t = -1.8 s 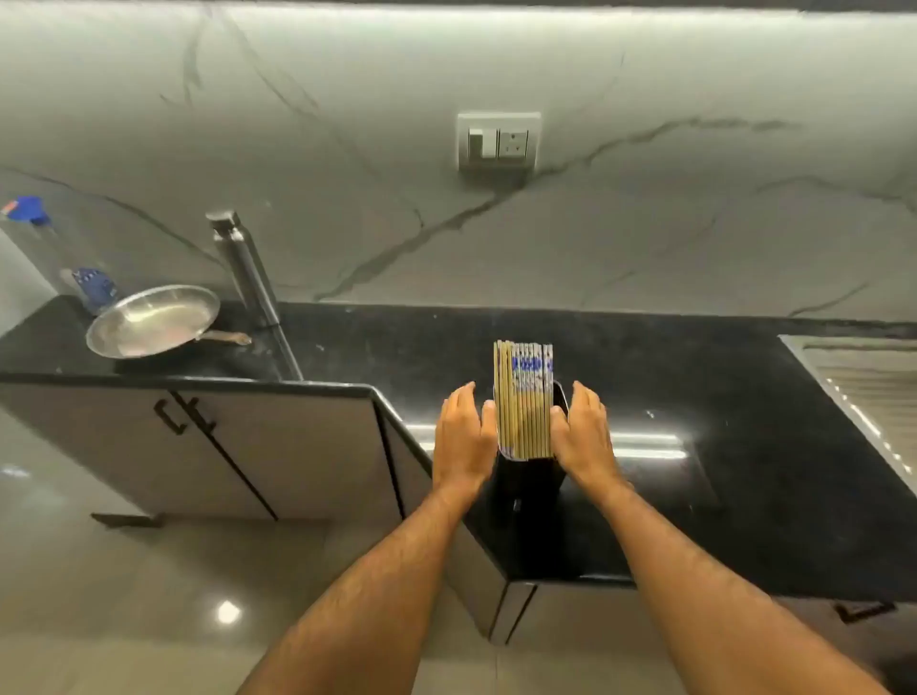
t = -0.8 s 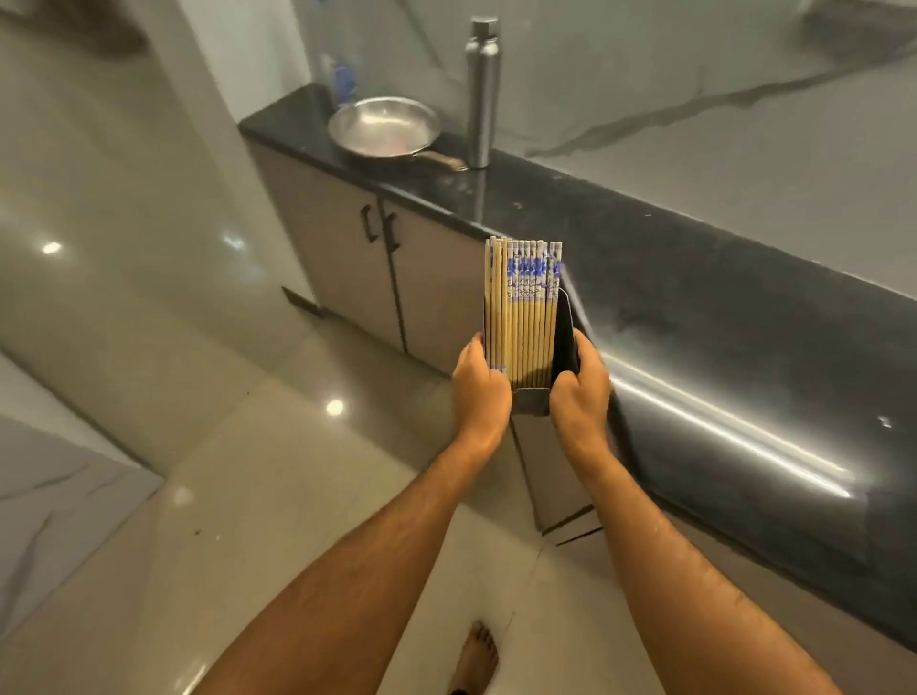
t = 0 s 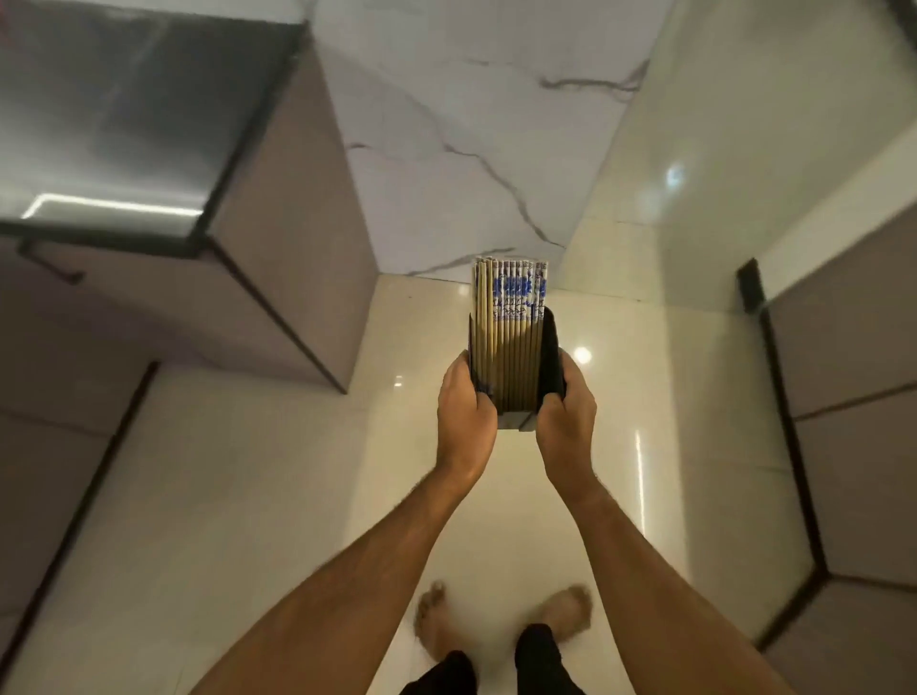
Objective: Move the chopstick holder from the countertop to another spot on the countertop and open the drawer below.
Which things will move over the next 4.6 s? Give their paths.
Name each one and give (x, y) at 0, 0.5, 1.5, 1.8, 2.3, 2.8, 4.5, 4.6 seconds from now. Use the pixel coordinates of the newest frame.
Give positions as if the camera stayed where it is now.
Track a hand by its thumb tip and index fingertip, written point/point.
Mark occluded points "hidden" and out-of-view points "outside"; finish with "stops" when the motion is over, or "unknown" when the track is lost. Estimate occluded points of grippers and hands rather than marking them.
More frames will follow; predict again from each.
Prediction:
black chopstick holder: (517, 401) (160, 492) outside outside outside outside outside outside
left hand: (478, 386)/(491, 354) (84, 518)/(78, 486) outside outside outside outside unknown
right hand: (552, 407)/(534, 348) (161, 466)/(96, 439) outside outside outside outside unknown

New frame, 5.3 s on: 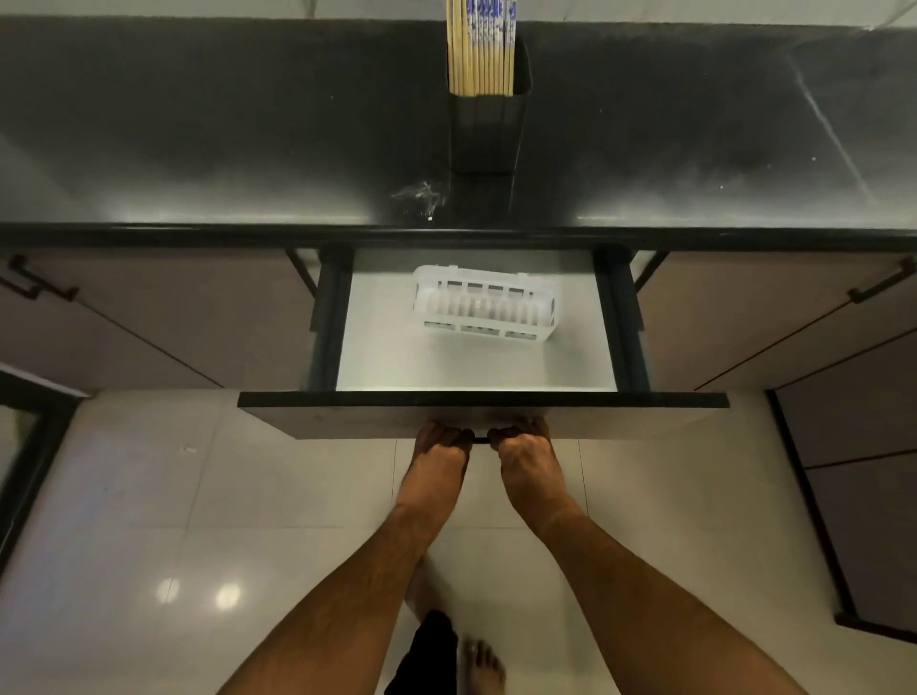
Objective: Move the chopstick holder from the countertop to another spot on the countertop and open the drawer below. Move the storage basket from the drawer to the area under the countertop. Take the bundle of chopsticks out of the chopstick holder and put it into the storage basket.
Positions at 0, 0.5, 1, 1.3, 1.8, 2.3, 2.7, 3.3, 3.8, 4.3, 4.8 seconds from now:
kitchen drawer with black handle: (480, 398) (484, 486) (486, 519) stops
white slotted storage basket: (487, 304) (487, 304) (487, 304) (487, 304) (487, 380) stops
left hand: (465, 468)/(467, 451) (460, 555)/(456, 543) (485, 575)/(494, 538) (467, 475)/(453, 434) (411, 364)/(400, 356) (420, 361)/(430, 362) (423, 374)/(422, 362) (443, 167)/(424, 125) outside (489, 7)/outside (485, 8)/outside
right hand: (498, 456)/(496, 453) (502, 541)/(491, 528) (533, 546)/(533, 538) (566, 468)/(575, 439) (563, 383)/(559, 369) (542, 385)/(551, 361) (543, 377)/(554, 359) (565, 181)/(593, 135) outside (496, 20)/outside (493, 12)/outside

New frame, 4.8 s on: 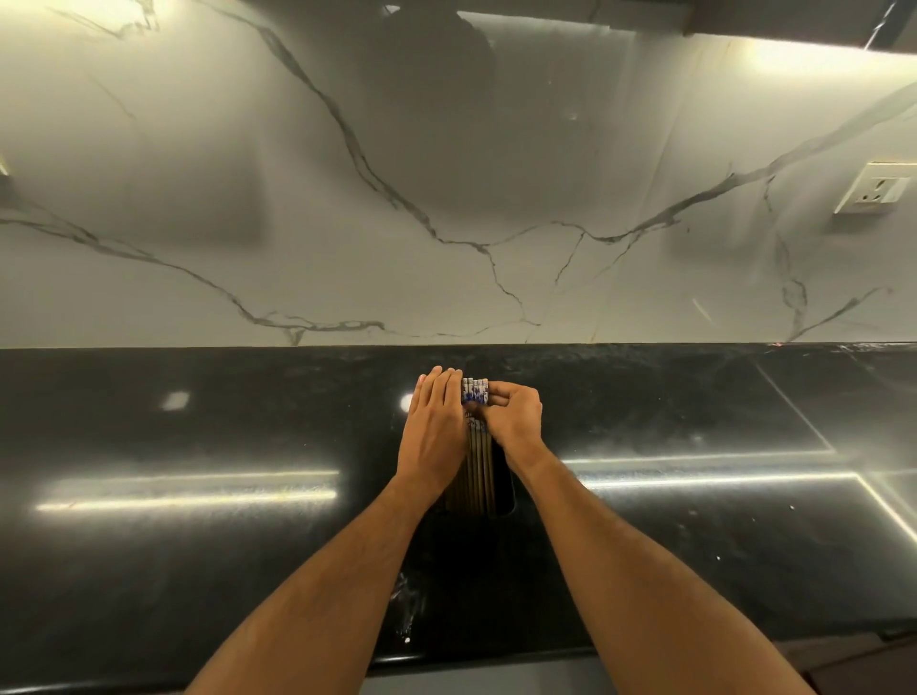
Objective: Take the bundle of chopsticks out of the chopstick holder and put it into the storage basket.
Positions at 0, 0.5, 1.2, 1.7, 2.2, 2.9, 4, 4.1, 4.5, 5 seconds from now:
bundle of blue-patterned wooden chopsticks: (481, 437) (500, 417) (510, 502) (502, 653) outside outside outside stops
left hand: (462, 407)/(452, 371) (491, 392)/(476, 361) (525, 505)/(531, 519) (478, 666)/(487, 646) outside outside (480, 647)/(468, 594) (476, 589)/(461, 544) (462, 444)/(446, 406) (444, 416)/(437, 373)
right hand: (470, 406)/(478, 389) (500, 367)/(512, 344) (567, 458)/(582, 403) (515, 667)/(506, 628) outside outside (523, 648)/(528, 598) (518, 586)/(524, 541) (473, 428)/(481, 408) (459, 404)/(454, 400)

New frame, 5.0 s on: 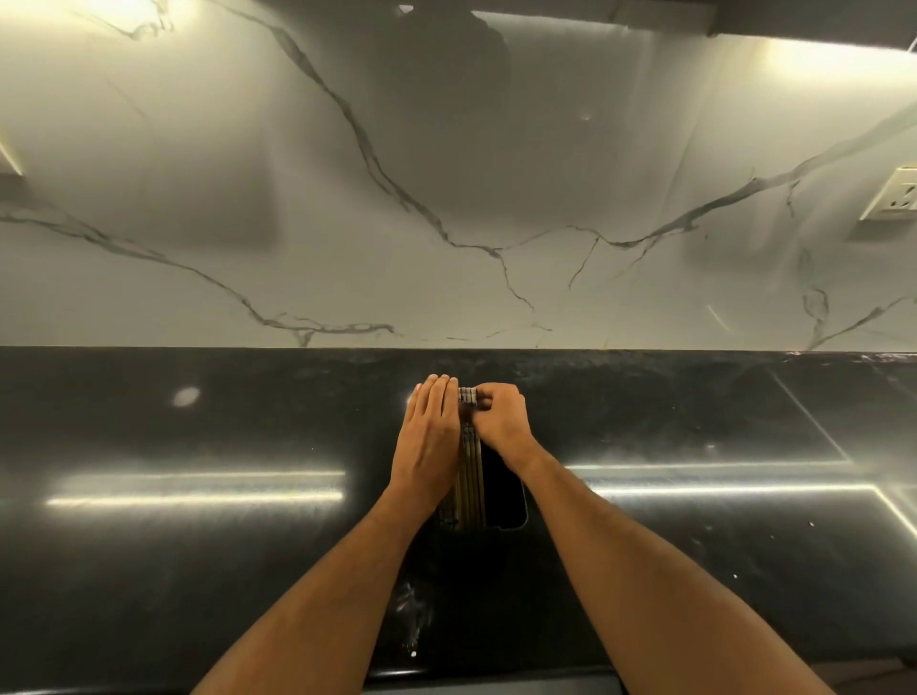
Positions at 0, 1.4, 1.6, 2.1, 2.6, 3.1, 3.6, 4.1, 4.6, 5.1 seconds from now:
bundle of blue-patterned wooden chopsticks: (471, 451) (516, 531) (509, 617) outside outside outside outside outside hidden hidden
left hand: (454, 424)/(447, 380) (516, 540)/(511, 551) (494, 633)/(499, 619) outside outside outside outside outside (477, 525)/(462, 487) (454, 433)/(447, 422)
right hand: (469, 413)/(464, 408) (583, 500)/(602, 446) (539, 640)/(533, 599) outside outside outside outside outside (522, 541)/(528, 497) (458, 424)/(470, 402)

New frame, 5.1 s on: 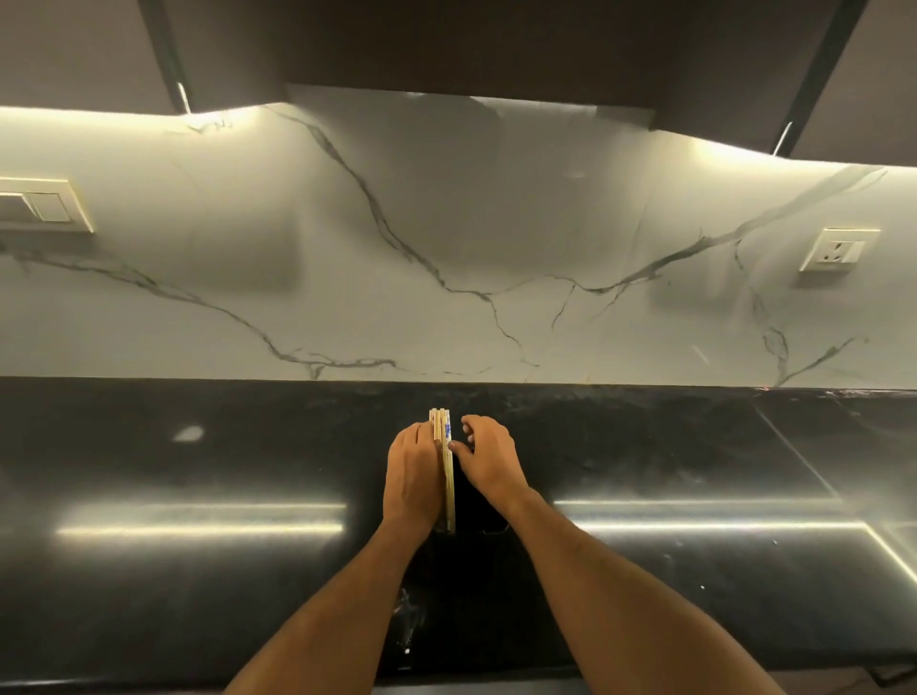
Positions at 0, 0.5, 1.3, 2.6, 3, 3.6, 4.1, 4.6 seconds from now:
bundle of blue-patterned wooden chopsticks: hidden (452, 467) (462, 465) (484, 524) (489, 532) (502, 560) (504, 651) outside
left hand: (446, 448)/(441, 439) (434, 434)/(440, 430) (448, 437)/(435, 416) (496, 505)/(501, 516) (489, 498)/(508, 505) (495, 548)/(497, 555) (484, 652)/(492, 632) outside
right hand: (450, 441)/(461, 423) (445, 435)/(448, 437) (454, 431)/(463, 425) (624, 381)/(628, 365) (492, 593)/(481, 584) (539, 560)/(509, 509) (529, 656)/(515, 639) outside

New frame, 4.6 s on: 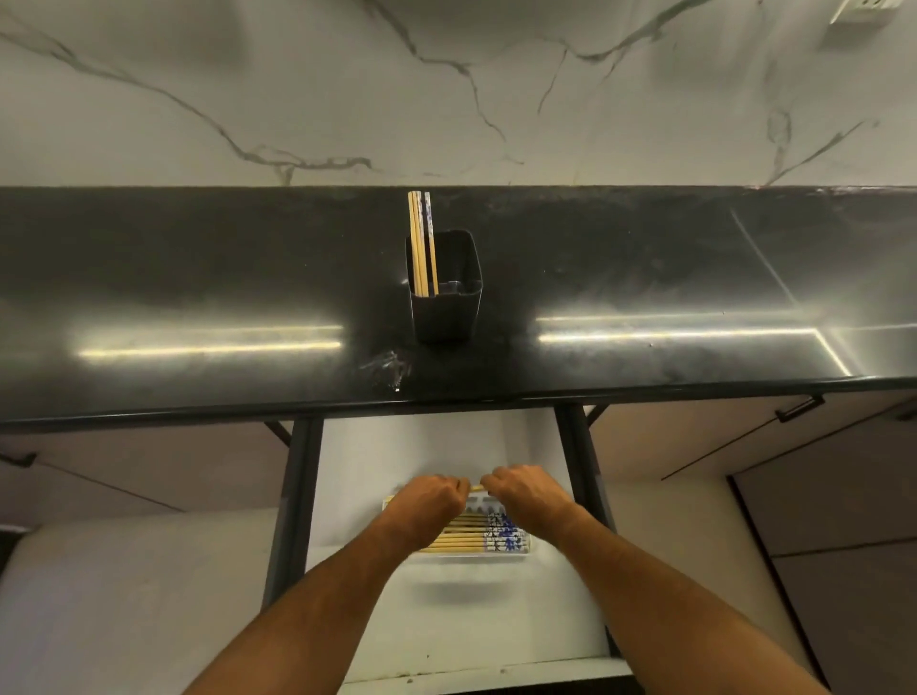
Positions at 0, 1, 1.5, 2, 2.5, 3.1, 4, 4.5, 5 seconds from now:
bundle of blue-patterned wooden chopsticks: (474, 490) (462, 510) (461, 513) (462, 515) (462, 515) hidden hidden hidden hidden
few blue-patterned wooden chopsticks: (431, 245) (431, 245) (431, 245) (431, 245) (431, 245) (431, 245) (427, 247) (426, 235) (431, 191)
left hand: (444, 506)/(456, 488) (427, 527)/(437, 497) (428, 522)/(437, 497) (448, 523)/(448, 508) (449, 383)/(436, 344) (420, 231)/(417, 225) (410, 225)/(420, 228) (412, 203)/(420, 209) (419, 176)/(426, 181)
right hand: (497, 500)/(486, 484) (482, 533)/(482, 508) (489, 527)/(485, 505) (480, 508)/(482, 485) (489, 384)/(505, 340) (442, 230)/(449, 207) (414, 216)/(417, 212) (417, 196)/(417, 188) (428, 171)/(431, 163)

